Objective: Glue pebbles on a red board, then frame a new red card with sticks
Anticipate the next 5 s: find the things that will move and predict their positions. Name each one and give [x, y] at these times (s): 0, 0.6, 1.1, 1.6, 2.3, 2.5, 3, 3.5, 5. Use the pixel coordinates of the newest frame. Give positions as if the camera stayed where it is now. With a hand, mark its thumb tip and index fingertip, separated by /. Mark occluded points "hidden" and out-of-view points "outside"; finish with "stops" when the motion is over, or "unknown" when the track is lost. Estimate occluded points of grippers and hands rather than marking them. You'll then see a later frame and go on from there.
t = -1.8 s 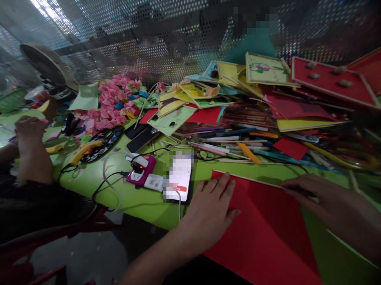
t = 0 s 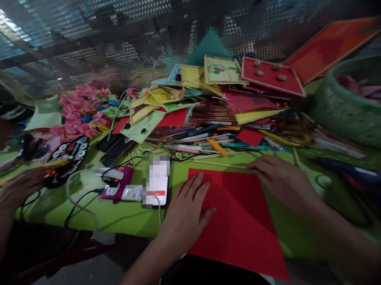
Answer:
blue hot glue gun: [356, 175] [356, 175] outside [349, 181] [266, 179] [245, 179] [220, 176] stops
left hand: [212, 206]/[210, 183] [211, 213]/[215, 192] [213, 214]/[215, 194] [218, 218]/[216, 197] [221, 222]/[217, 198] stops
right hand: [256, 169]/[247, 169] outside outside unknown

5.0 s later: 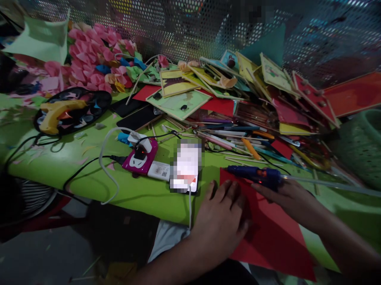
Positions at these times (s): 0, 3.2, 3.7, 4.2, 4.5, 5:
blue hot glue gun: [259, 176] [260, 177] [258, 177] [265, 180] [268, 180] hidden
right hand: [253, 186]/[250, 189] [252, 185]/[249, 190] [251, 185]/[245, 186] [258, 188]/[255, 195] [262, 191]/[257, 197] unknown

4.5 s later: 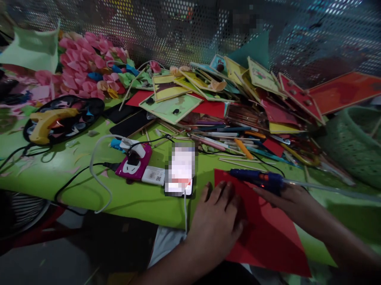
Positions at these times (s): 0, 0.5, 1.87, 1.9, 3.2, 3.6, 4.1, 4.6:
blue hot glue gun: [261, 179] hidden [264, 180] [264, 180] [269, 183] [270, 182] [272, 183] [273, 183]

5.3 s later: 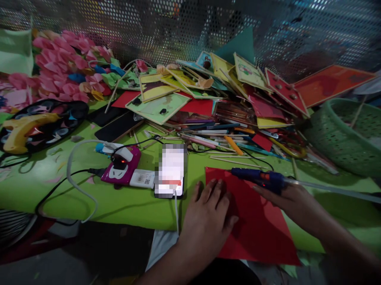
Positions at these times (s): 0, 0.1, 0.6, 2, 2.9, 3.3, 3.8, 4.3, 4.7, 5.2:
blue hot glue gun: [262, 178] [260, 178] [261, 177] [263, 178] [264, 179] [265, 178] [274, 180] [267, 180] [269, 181] [276, 182]
right hand: [253, 187]/[267, 203] [251, 187]/[266, 204] [253, 186]/[264, 200] [255, 187]/[275, 206] [255, 188]/[255, 193] [255, 187]/[258, 193] [263, 190]/[266, 198] [257, 189]/[257, 192] [259, 189]/[258, 191] [265, 191]/[263, 194]

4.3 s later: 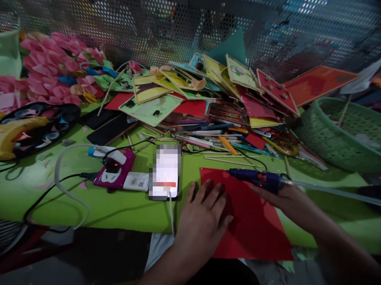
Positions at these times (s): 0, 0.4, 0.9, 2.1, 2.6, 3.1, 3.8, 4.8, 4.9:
red paper card: [240, 212] [240, 212] [240, 212] [240, 212] [240, 212] [239, 211] [238, 211] [230, 209] [230, 209]
blue hot glue gun: [260, 179] [262, 179] [268, 180] hidden hidden hidden [273, 180] [284, 181] [277, 181]
left hand: [232, 215]/[229, 194] [232, 215]/[229, 194] [231, 215]/[229, 195] [235, 219]/[233, 197] [233, 217]/[231, 196] [233, 217]/[231, 197] [250, 235]/[248, 205] [243, 232]/[241, 202] [247, 234]/[244, 203]
right hand: [250, 188]/[251, 191] [252, 188]/[252, 190] [258, 190]/[257, 193] unknown

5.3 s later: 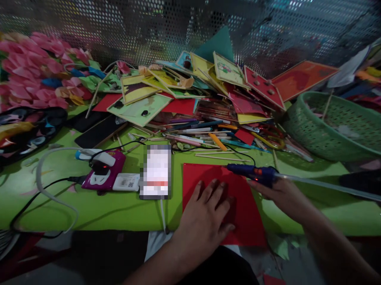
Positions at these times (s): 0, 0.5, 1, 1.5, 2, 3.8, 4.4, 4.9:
blue hot glue gun: [256, 173] [253, 173] [256, 174] [268, 175] [263, 175] [264, 175] [272, 177] hidden
right hand: [247, 182]/[253, 191] [245, 182]/[249, 188] [247, 183]/[259, 196] [257, 183]/[262, 191] [253, 183]/[261, 193] [254, 183]/[268, 197] [262, 185]/[279, 201] unknown

